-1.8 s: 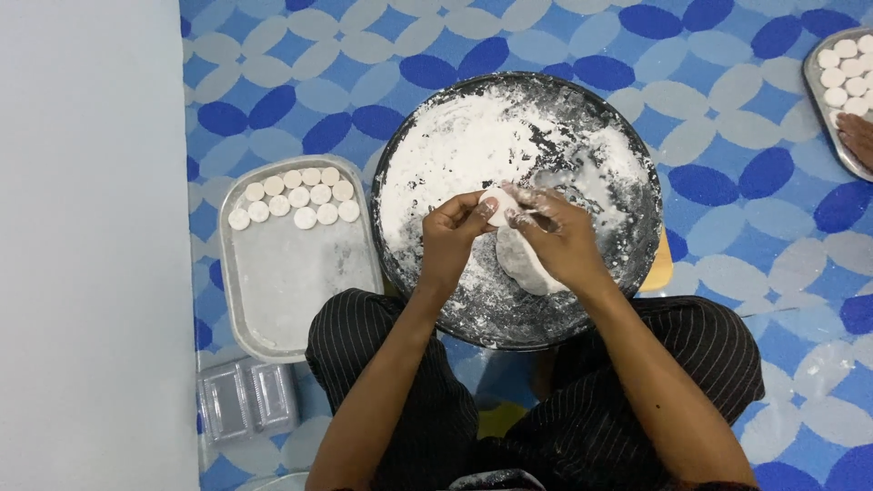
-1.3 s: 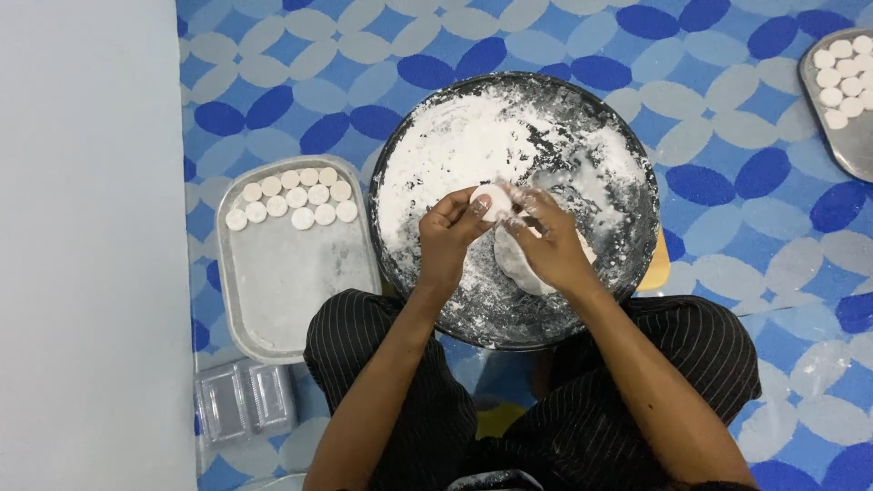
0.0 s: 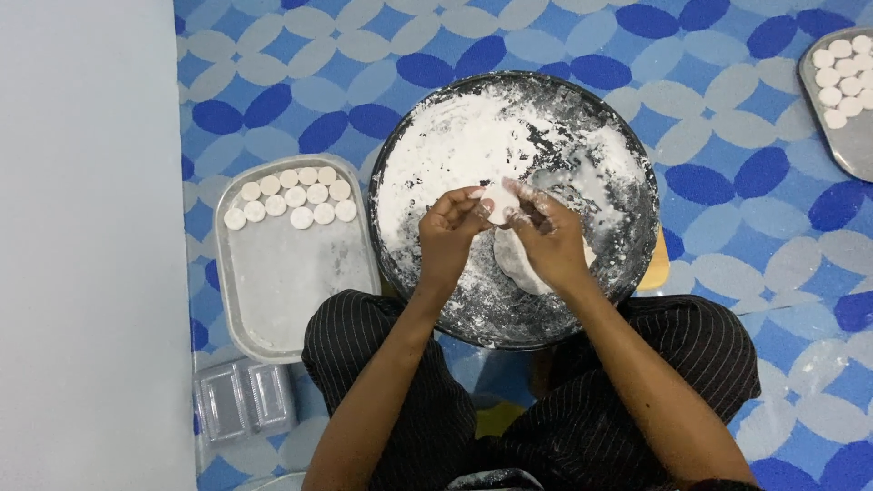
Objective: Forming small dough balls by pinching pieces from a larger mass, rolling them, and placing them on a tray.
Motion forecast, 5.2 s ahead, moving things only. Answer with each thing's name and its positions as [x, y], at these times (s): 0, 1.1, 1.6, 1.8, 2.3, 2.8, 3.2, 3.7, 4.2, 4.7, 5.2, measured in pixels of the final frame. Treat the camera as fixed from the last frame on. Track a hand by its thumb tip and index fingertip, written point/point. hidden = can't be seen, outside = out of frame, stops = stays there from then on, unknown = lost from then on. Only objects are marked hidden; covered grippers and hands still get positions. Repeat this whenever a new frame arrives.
left hand: [488, 206]/[480, 192] [494, 207]/[492, 192] [495, 205]/[491, 195] [493, 205]/[491, 198] [489, 204]/[490, 201] [498, 210]/[500, 204] [494, 207]/[496, 201] [495, 203]/[490, 192] stops
right hand: [513, 217]/[514, 190] [521, 205]/[541, 162] [512, 213]/[515, 173] [508, 219]/[504, 185] [497, 222]/[493, 192] [499, 227]/[495, 191] [503, 235]/[501, 182] [502, 225]/[507, 190] [523, 203]/[535, 170] [502, 217]/[506, 179] [524, 207]/[534, 174]

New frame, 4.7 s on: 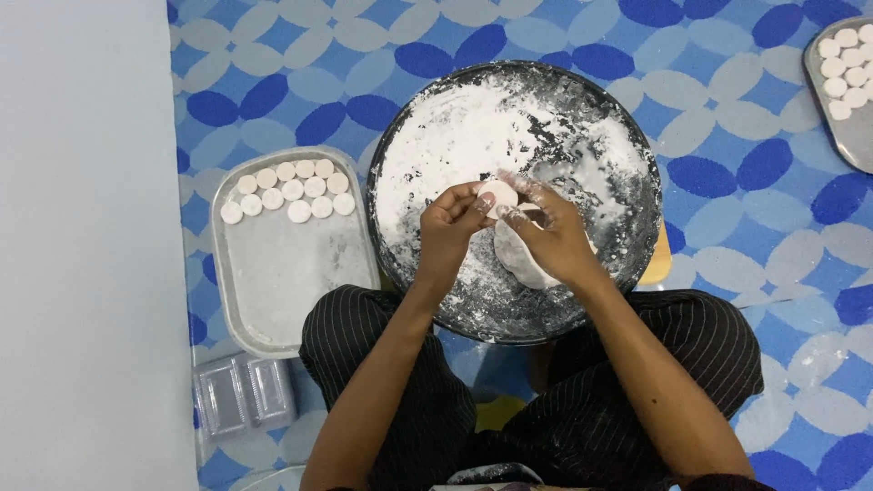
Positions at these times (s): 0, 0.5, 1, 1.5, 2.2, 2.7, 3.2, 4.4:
left hand: [490, 196]/[484, 187] [502, 206]/[489, 187] [500, 208]/[493, 193] [501, 213]/[489, 188] [499, 206]/[491, 193] [497, 201]/[492, 196] [489, 198]/[490, 193] [509, 213]/[494, 183]
right hand: [503, 216]/[507, 177] [525, 205]/[535, 173] [519, 200]/[528, 185] [533, 185]/[538, 176] [509, 217]/[536, 157] [505, 219]/[509, 168] [508, 219]/[509, 197] [522, 202]/[531, 182]

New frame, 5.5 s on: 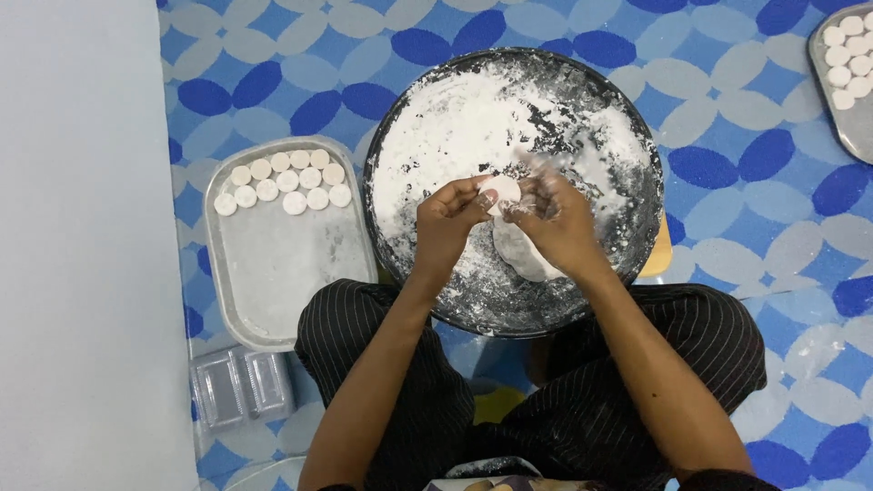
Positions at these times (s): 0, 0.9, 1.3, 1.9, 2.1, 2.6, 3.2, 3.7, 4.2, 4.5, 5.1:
right hand: [511, 211]/[519, 178] [518, 203]/[524, 178] [514, 210]/[520, 180] [512, 210]/[516, 174] [522, 197]/[532, 155] [506, 234]/[504, 172] [519, 207]/[533, 161] [518, 204]/[528, 173] [519, 197]/[537, 158] [510, 210]/[509, 178] [506, 210]/[507, 186]

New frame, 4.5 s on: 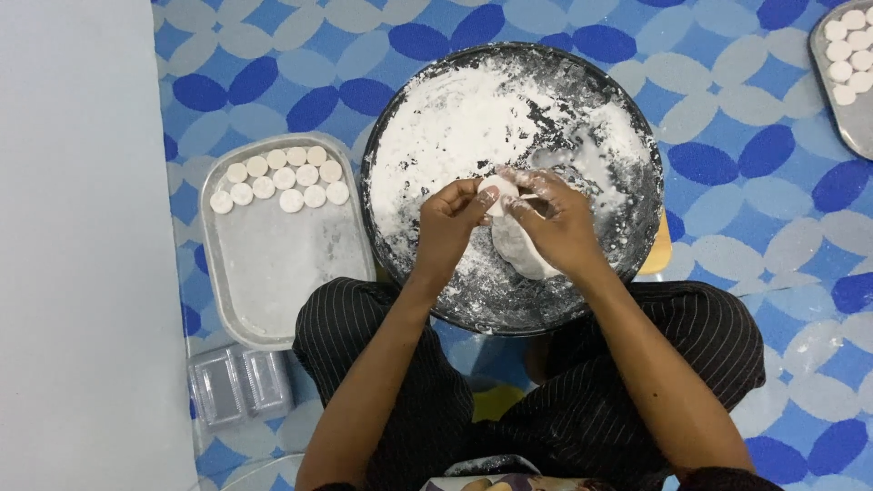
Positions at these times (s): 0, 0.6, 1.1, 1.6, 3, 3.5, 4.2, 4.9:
left hand: [493, 193]/[490, 188] [493, 193]/[492, 187] [497, 194]/[494, 184] [491, 193]/[483, 177] [494, 192]/[484, 175] [502, 205]/[494, 190] [474, 188]/[485, 184] [490, 194]/[485, 182]
right hand: [509, 205]/[509, 173] [506, 205]/[506, 181] [513, 208]/[513, 184] [520, 189]/[527, 172] [536, 183]/[543, 135] [511, 211]/[517, 186] [519, 203]/[522, 176] [512, 213]/[512, 169]

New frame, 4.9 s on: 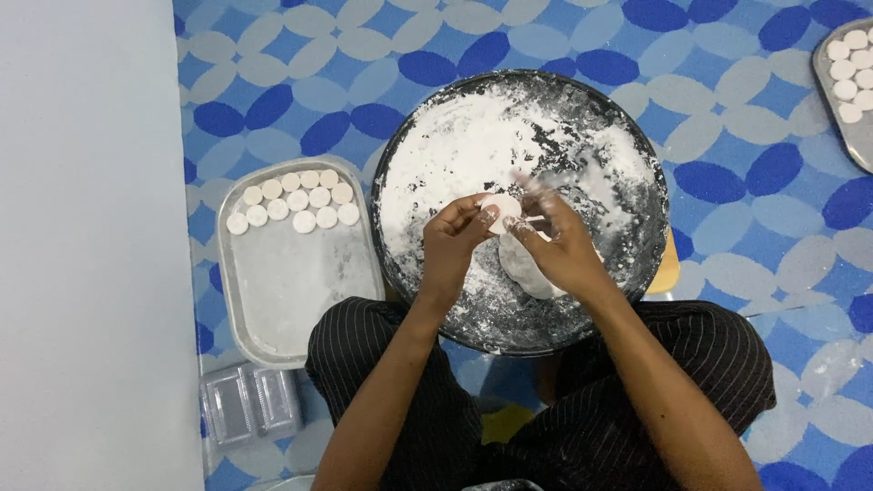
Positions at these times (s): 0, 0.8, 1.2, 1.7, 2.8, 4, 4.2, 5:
right hand: [515, 229]/[515, 185] [522, 219]/[527, 192] [518, 220]/[524, 201] [518, 218]/[520, 204] [507, 226]/[511, 191] [525, 208]/[529, 184] [528, 210]/[533, 186] [525, 211]/[540, 177]

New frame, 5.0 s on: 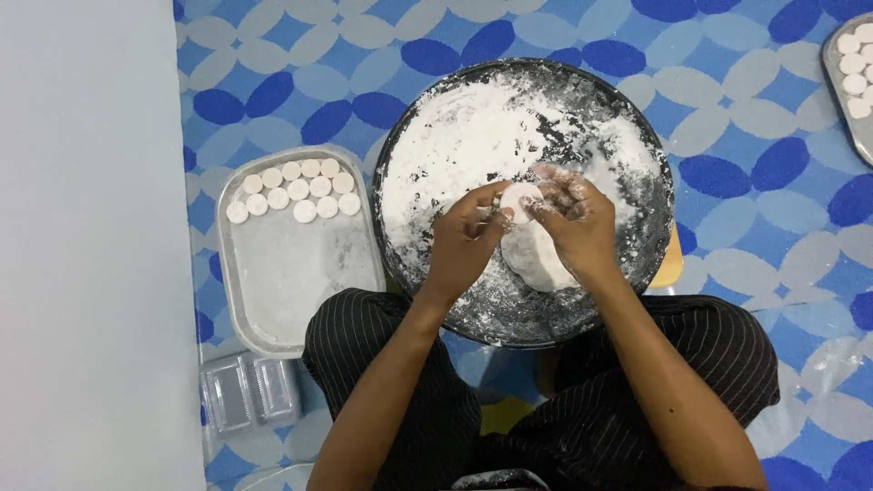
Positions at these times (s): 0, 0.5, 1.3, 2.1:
left hand: [504, 213]/[506, 184] [502, 206]/[504, 177] [501, 210]/[482, 167] [504, 214]/[501, 184]
right hand: [530, 204]/[546, 170] [532, 206]/[539, 182] [525, 217]/[540, 185] [528, 212]/[530, 193]

